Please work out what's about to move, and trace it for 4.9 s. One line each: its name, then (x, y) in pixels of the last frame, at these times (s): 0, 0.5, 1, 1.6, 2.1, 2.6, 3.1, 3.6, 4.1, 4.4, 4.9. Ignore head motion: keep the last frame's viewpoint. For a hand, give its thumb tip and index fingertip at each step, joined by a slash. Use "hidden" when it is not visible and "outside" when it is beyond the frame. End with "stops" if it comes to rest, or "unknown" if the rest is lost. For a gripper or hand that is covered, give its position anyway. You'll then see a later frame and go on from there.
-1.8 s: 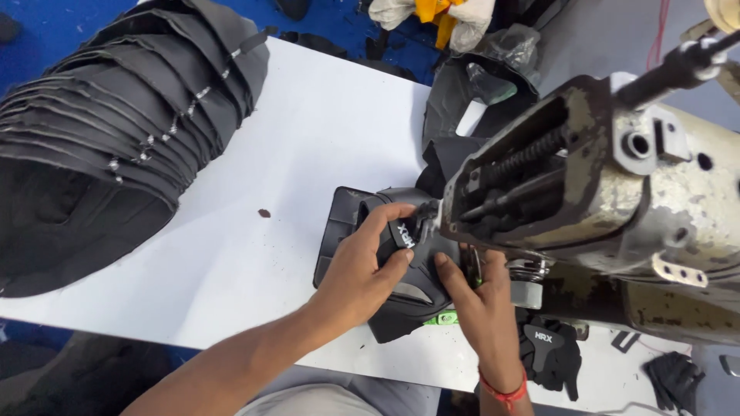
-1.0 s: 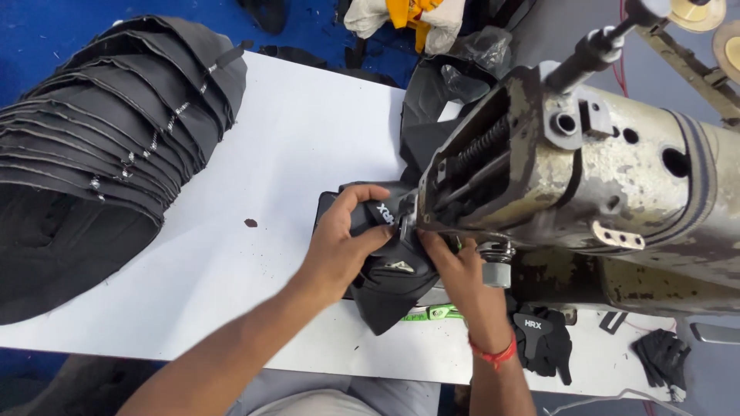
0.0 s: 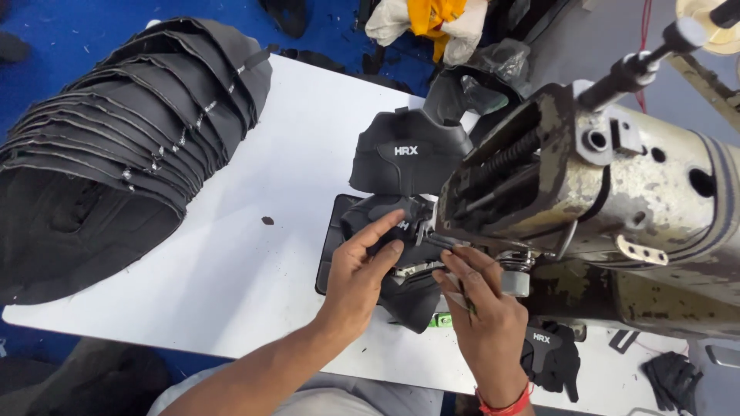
black shoe upper with HRX logo: (395, 254) (394, 255) (389, 253) (403, 259) (393, 264) (393, 264) (393, 264) (393, 264) (407, 272) stops
black shoe upper with HRX logo: (410, 150) (410, 150) (410, 150) (410, 150) (373, 175) (336, 127) (358, 137) (379, 65) (372, 94) stops
small green thread snips: (465, 295) (471, 285) (488, 274) (488, 272) (467, 283) (443, 296) (428, 295) (415, 294) (497, 284) (477, 271) (470, 269)
left hand: (400, 248)/(404, 216) (403, 257)/(399, 219) (387, 280)/(393, 257) (401, 217)/(380, 202) (353, 206)/(327, 181) (339, 201)/(320, 192) (328, 214)/(337, 207) (321, 173)/(294, 108) (389, 286)/(400, 237) (400, 260)/(398, 239) (402, 251)/(397, 247)
right hand: (442, 276)/(450, 254) (450, 267)/(453, 246) (457, 254)/(462, 240) (461, 252)/(465, 242) (513, 292)/(494, 273) (407, 281)/(442, 269) (364, 221)/(397, 227) (380, 284)/(420, 275) (469, 285)/(464, 267) (448, 270)/(437, 268) (444, 267)/(446, 280)

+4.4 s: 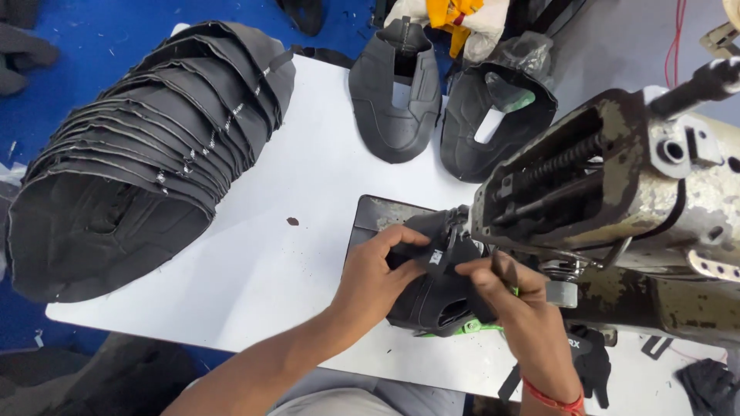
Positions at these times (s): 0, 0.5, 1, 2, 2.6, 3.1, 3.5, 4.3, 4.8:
black shoe upper with HRX logo: (432, 277) (435, 278) (436, 277) (436, 272) (438, 271) (439, 270) (441, 270) (430, 267) (435, 262)
small green thread snips: (506, 275) (501, 273) (493, 266) (514, 267) (515, 274) (511, 270) (519, 277) (497, 265) (494, 271)
left hand: (427, 263)/(425, 241) (429, 254)/(425, 250) (430, 251)/(429, 250) (439, 261)/(426, 245) (442, 261)/(427, 244) (443, 262)/(428, 244) (441, 262)/(427, 244) (396, 237)/(406, 223) (437, 252)/(437, 235)
right hand: (476, 273)/(464, 271) (473, 270)/(474, 284) (457, 268)/(471, 281) (499, 253)/(489, 257) (478, 267)/(474, 258) (475, 265)/(475, 259) (478, 270)/(482, 253) (458, 259)/(472, 244) (458, 261)/(471, 243)

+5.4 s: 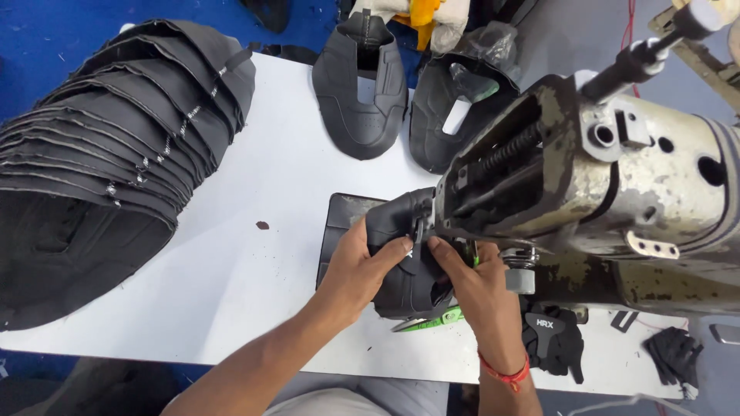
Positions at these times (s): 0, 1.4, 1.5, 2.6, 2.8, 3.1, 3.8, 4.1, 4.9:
black shoe upper with HRX logo: (407, 254) (406, 243) (407, 242) (408, 222) (405, 215) (400, 220) (408, 234) (409, 244) (396, 245)
small green thread snips: (472, 254) (442, 306) (442, 307) (439, 307) (451, 296) (461, 288) (471, 287) (488, 283) (435, 300)
left hand: (409, 241)/(407, 223) (407, 260)/(405, 210) (408, 259)/(406, 207) (413, 237)/(411, 186) (414, 231)/(400, 185) (410, 232)/(391, 201) (407, 194)/(416, 168) (409, 225)/(415, 192) (408, 227)/(402, 225)
right hand: (437, 242)/(447, 253) (411, 300)/(455, 237) (410, 300)/(455, 238) (420, 286)/(435, 254) (435, 274)/(444, 241) (445, 270)/(447, 240) (447, 272)/(450, 241) (468, 265)/(472, 241) (445, 284)/(438, 243)

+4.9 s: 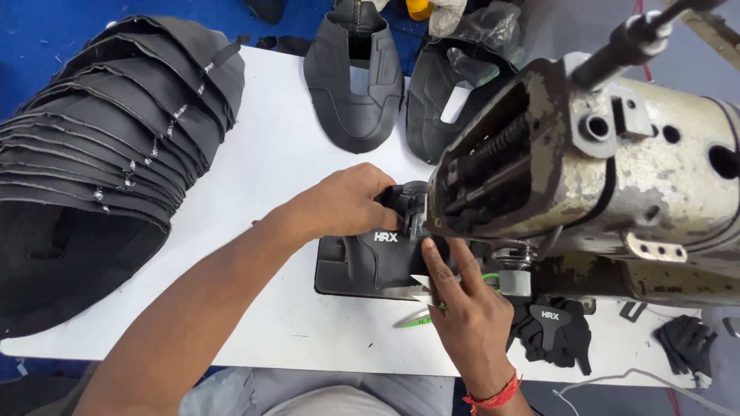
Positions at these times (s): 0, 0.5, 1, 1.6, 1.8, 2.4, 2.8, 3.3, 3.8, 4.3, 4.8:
black shoe upper with HRX logo: (387, 243) (389, 243) (391, 243) (400, 234) (403, 231) (402, 215) (401, 209) (407, 199) (391, 199) stops
small green thread snips: (428, 298) (434, 305) hidden hidden hidden hidden hidden (422, 383) (513, 276) hidden hidden
left hand: (396, 225)/(391, 223) (392, 248)/(406, 205) (392, 252)/(397, 206) (389, 259)/(391, 209) (395, 254)/(387, 205) (403, 220)/(416, 193) (409, 201)/(433, 175) (436, 171)/(421, 159) (314, 268)/(312, 252) (297, 326)/(295, 318) (300, 323)/(296, 316)
right hand: (439, 281)/(428, 240) (429, 273)/(422, 249) (436, 265)/(425, 238) (452, 262)/(430, 239) (451, 254)/(434, 233) (449, 256)/(438, 234) (457, 262)/(445, 233) (423, 386)/(415, 358) (513, 279)/(515, 263) (512, 243)/(508, 233) (535, 237)/(529, 221)

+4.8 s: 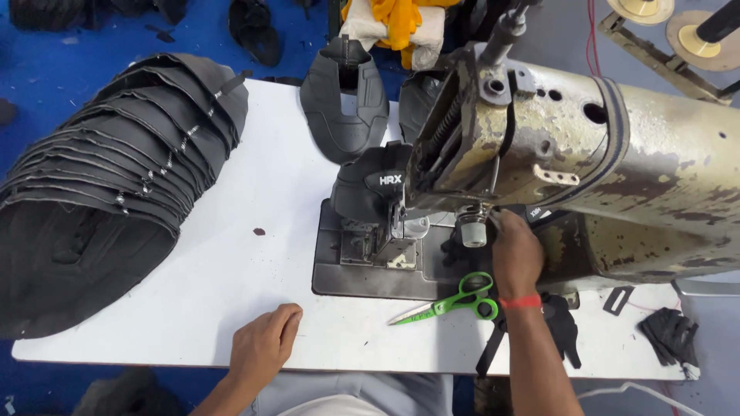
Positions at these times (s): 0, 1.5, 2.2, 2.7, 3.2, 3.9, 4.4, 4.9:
black shoe upper with pull strap: hidden (98, 275) (300, 298) (341, 337) (412, 338) (421, 338) (415, 338) (412, 336)
black HRX logo patch: hidden (399, 337) (432, 348) (451, 350) (477, 353) (420, 362) (417, 363) (410, 343)
small green thread snips: hidden (437, 331) (472, 346) (484, 364) (526, 337) (473, 366) (471, 361) (497, 324)
left hand: (298, 317)/(294, 311) (60, 279)/(10, 284) (298, 343)/(279, 284) (328, 367)/(325, 351) (402, 353)/(389, 314) (404, 341)/(412, 324) (415, 347)/(404, 336) (411, 323)/(402, 313)
right hand: (507, 229)/(500, 215) (406, 331)/(404, 314) (444, 341)/(442, 338) (454, 358)/(450, 357) (484, 337)/(482, 330) (438, 355)/(467, 318) (433, 349)/(460, 315) (473, 306)/(476, 283)

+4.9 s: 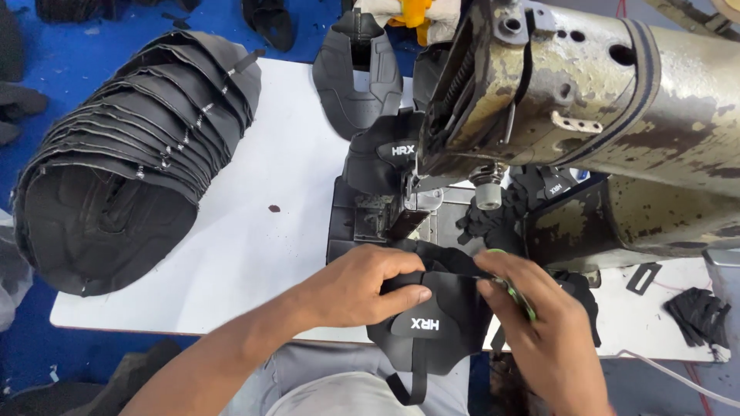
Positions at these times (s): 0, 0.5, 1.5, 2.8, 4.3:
black shoe upper with pull strap: (428, 310) (427, 307) (425, 313) (406, 240) (398, 224)
black HRX logo patch: (425, 317) (426, 312) (422, 313) (401, 229) (394, 204)
small green thread snips: (516, 297) (485, 287) (487, 288) (460, 201) (452, 199)
left hand: (426, 296)/(417, 288) (426, 291)/(414, 283) (420, 286)/(411, 286) (396, 205)/(396, 208) (389, 202)/(397, 185)
right hand: (491, 279)/(494, 256) (438, 306)/(464, 269) (441, 310)/(466, 274) (419, 224)/(428, 203) (419, 213)/(422, 201)

